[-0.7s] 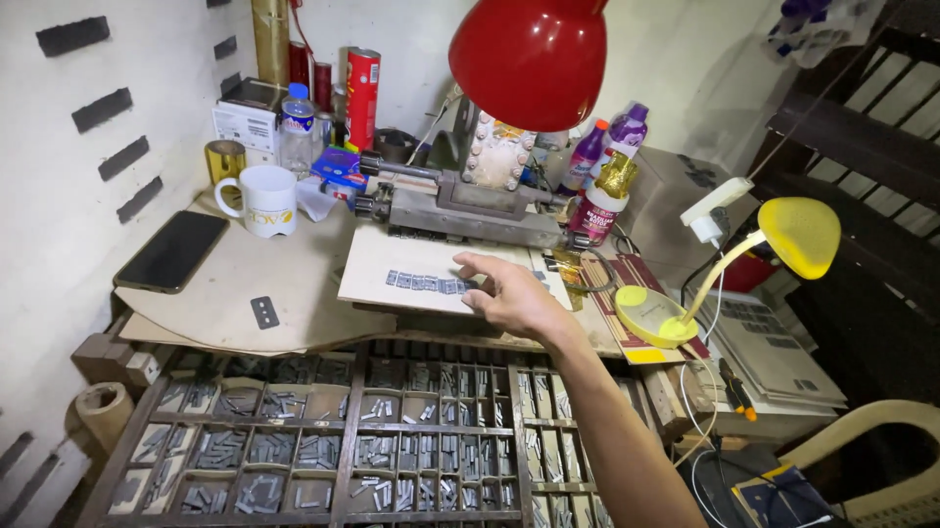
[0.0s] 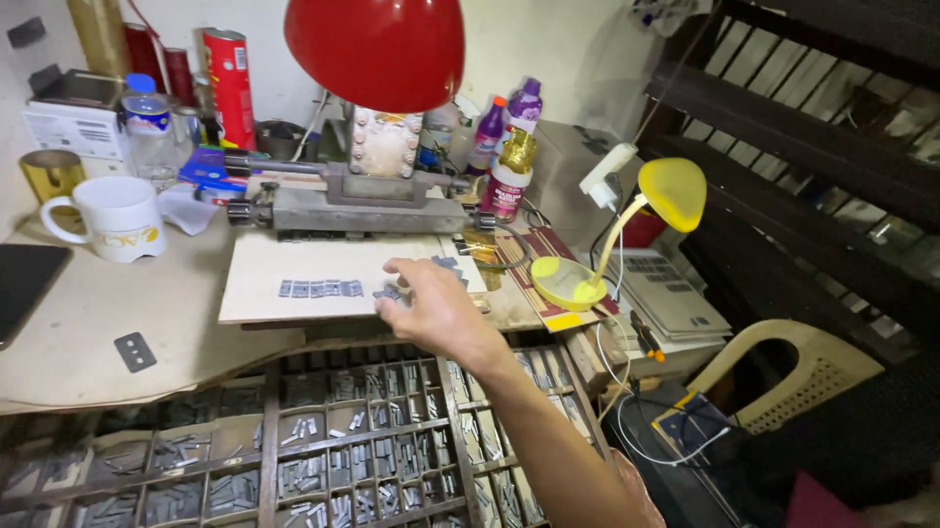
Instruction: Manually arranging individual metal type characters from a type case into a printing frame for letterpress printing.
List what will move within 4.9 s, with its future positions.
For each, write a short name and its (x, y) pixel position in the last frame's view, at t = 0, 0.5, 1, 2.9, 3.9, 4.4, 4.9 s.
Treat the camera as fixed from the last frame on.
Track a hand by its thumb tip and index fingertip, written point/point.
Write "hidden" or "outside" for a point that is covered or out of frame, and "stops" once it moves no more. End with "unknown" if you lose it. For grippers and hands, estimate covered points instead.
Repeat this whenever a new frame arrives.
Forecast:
small bunch of metal type: (391, 295) (378, 297) outside hidden outside outside outside
right hand: (381, 305)/(382, 270) (383, 307)/(387, 298) outside (518, 426)/(517, 419) outside outside (489, 482)/(488, 470)

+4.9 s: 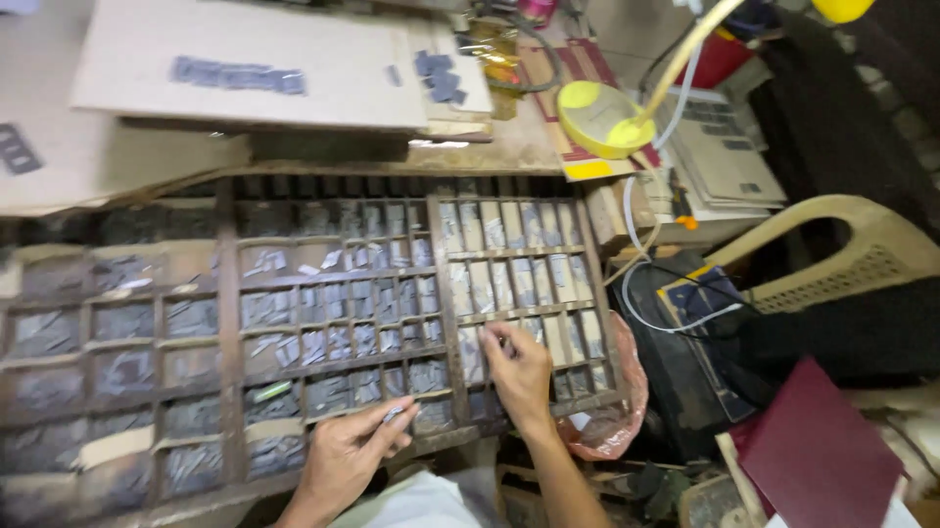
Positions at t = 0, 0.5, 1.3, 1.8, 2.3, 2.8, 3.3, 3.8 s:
small bunch of metal type: (394, 415) (400, 418) (385, 421) (389, 413) (405, 417) (405, 422) (415, 417) (385, 407)
right hand: (484, 338)/(484, 327) (418, 425)/(407, 405) (582, 256)/(577, 252) (565, 238)/(565, 231) (436, 408)/(425, 397) (408, 428)/(402, 417) (426, 415)/(421, 412) (596, 289)/(594, 283)

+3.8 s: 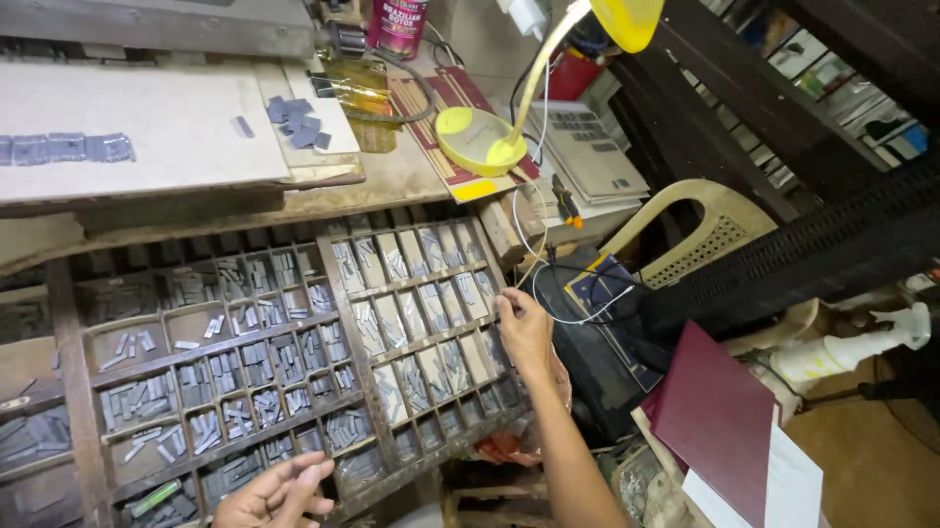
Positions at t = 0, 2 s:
left hand: (319, 471)/(326, 456) outside/(352, 527)
right hand: (503, 299)/(502, 293) (113, 520)/(97, 512)

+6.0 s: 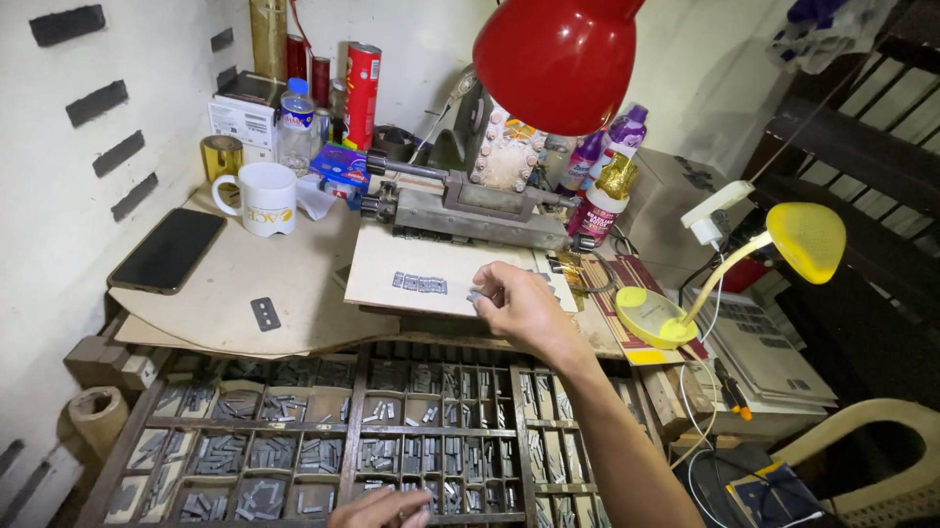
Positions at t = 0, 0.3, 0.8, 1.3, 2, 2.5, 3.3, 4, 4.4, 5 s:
small bunch of metal type: (476, 295) (454, 369) outside outside outside outside outside outside outside outside
left hand: (422, 527)/(430, 493) (430, 427)/(434, 376) outside outside outside outside outside outside outside outside
right hand: (475, 308)/(474, 298) (464, 380)/(465, 380) outside outside outside (609, 457)/(603, 462) (605, 413)/(605, 406) outside outside outside

